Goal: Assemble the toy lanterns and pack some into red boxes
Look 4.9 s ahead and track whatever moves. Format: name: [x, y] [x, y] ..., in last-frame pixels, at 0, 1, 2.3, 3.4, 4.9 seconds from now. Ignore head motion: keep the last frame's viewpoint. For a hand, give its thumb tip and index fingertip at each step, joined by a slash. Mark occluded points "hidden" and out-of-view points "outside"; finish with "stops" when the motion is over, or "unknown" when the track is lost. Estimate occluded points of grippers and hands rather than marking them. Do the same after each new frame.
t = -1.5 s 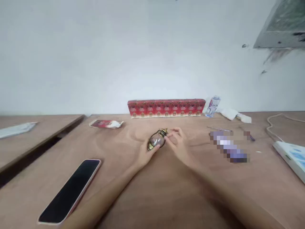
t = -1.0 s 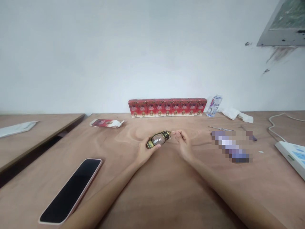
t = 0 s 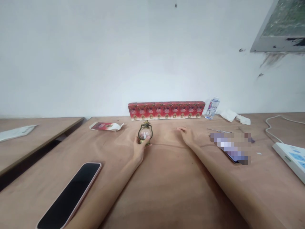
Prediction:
thin wire lantern handle: [179, 130] [174, 126] stops
left hand: [150, 137]/[144, 136] [152, 132]/[152, 132] [145, 130]/[145, 130] [149, 133]/[150, 132] unknown
right hand: [177, 128]/[176, 130] [156, 139]/[156, 140] [166, 129]/[167, 130] [154, 134]/[154, 134] [156, 136]/[155, 137]

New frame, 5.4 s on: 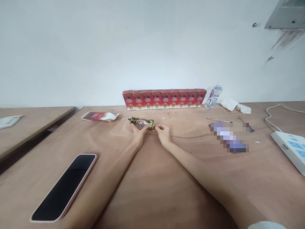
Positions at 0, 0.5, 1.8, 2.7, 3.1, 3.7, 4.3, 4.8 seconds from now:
small white battery cover: [155, 127] [165, 123] stops
left hand: [149, 124]/[143, 120] [136, 118]/[140, 119] [152, 126]/[146, 120] stops
right hand: [154, 126]/[153, 128] [166, 126]/[164, 127] [155, 126]/[154, 128] stops

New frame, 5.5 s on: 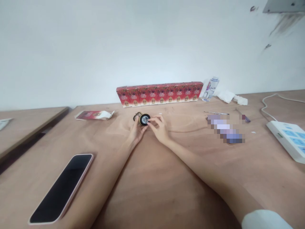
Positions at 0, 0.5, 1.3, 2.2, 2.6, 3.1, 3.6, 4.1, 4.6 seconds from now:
gold toy lantern: [142, 119] [144, 121] [138, 118] [131, 108] stops
left hand: [139, 116]/[143, 117] [144, 116]/[148, 118] [139, 116]/[138, 116] [138, 113]/[129, 106] [146, 117]/[142, 109] [161, 115]/[162, 112] [148, 107]/[150, 97] [119, 96]/[121, 86] [122, 97]/[119, 89]
right hand: [149, 123]/[147, 122] [149, 127]/[146, 124] [161, 118]/[159, 117] [163, 126]/[158, 127] [162, 143]/[161, 127] [162, 128]/[159, 128] [164, 127]/[159, 127] [160, 121]/[158, 122] [160, 122]/[160, 123]

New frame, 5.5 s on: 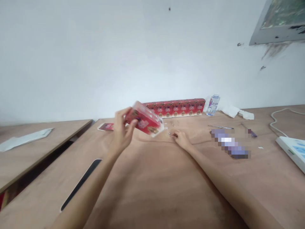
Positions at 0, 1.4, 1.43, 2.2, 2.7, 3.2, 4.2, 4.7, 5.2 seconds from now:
gold toy lantern: hidden [165, 139] [164, 139] [159, 129] [153, 120] [150, 120] [151, 125] stops
red lantern box: [144, 120] [161, 141] [161, 141] [157, 141] [150, 138] [175, 160] [142, 132] [147, 147] [147, 147]
left hand: [136, 121]/[131, 108] [163, 150]/[158, 136] [163, 149]/[158, 136] [158, 145]/[153, 135] [156, 144]/[147, 135] [172, 178]/[168, 155] [145, 136]/[142, 134] [147, 149]/[147, 146] [146, 149]/[145, 149]
right hand: [173, 136]/[172, 138] [178, 129]/[167, 128] [178, 129]/[168, 130] [164, 136]/[163, 136] [163, 106]/[163, 107] [152, 107]/[153, 110] [163, 147]/[165, 135] [161, 157]/[161, 146] [161, 160]/[160, 149]

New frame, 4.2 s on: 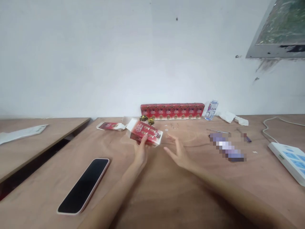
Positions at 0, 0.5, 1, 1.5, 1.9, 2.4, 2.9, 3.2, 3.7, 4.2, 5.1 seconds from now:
gold toy lantern: [151, 121] [151, 121] [151, 121] [151, 121] [151, 121] [151, 121] [151, 121] [151, 121] [151, 121] [161, 126] [167, 143]
red lantern box: [145, 133] [149, 148] [149, 148] [148, 147] [148, 149] [147, 151] [111, 118] [116, 126] [120, 124] [118, 139] [118, 139]
left hand: [148, 137]/[145, 135] [149, 150]/[149, 147] [149, 150]/[147, 149] [148, 148]/[147, 147] [146, 146]/[146, 145] [148, 150]/[145, 149] [110, 114]/[105, 113] [112, 123]/[104, 122] [120, 117]/[121, 114] [152, 127]/[150, 127] [160, 130]/[156, 133]
right hand: [166, 148]/[167, 136] [163, 158]/[163, 148] [163, 161]/[163, 150] [160, 161]/[162, 153] [162, 159]/[161, 153] [166, 158]/[161, 153] [160, 159]/[158, 156] [159, 161]/[158, 156] [159, 160]/[159, 157] [165, 154]/[167, 151] [171, 156]/[170, 148]

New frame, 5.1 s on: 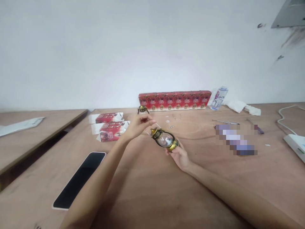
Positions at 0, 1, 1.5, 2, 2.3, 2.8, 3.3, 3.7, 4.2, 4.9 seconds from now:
gold toy lantern: [165, 139] [164, 141] [172, 132] [199, 119] [199, 117] [197, 117] [161, 130] [157, 130] [148, 128] [152, 128]
thin wire lantern handle: [150, 128] [153, 130] [150, 133] [163, 124] [170, 119] [180, 112] [174, 117] [174, 117] hidden hidden
left hand: [158, 122]/[155, 125] [158, 118]/[153, 127] [152, 118]/[149, 123] [166, 119]/[168, 115] [182, 114]/[183, 111] [184, 113]/[184, 114] [156, 127]/[160, 128] [153, 128]/[157, 128] [151, 126]/[149, 124] [152, 125]/[151, 125]
right hand: [172, 151]/[171, 141] [170, 142]/[170, 142] [175, 134]/[176, 136] [201, 119]/[200, 122] [202, 118]/[199, 122] [199, 118]/[197, 122] [166, 138]/[167, 134] [164, 134]/[166, 134] [172, 122]/[171, 123] [173, 119]/[172, 120]

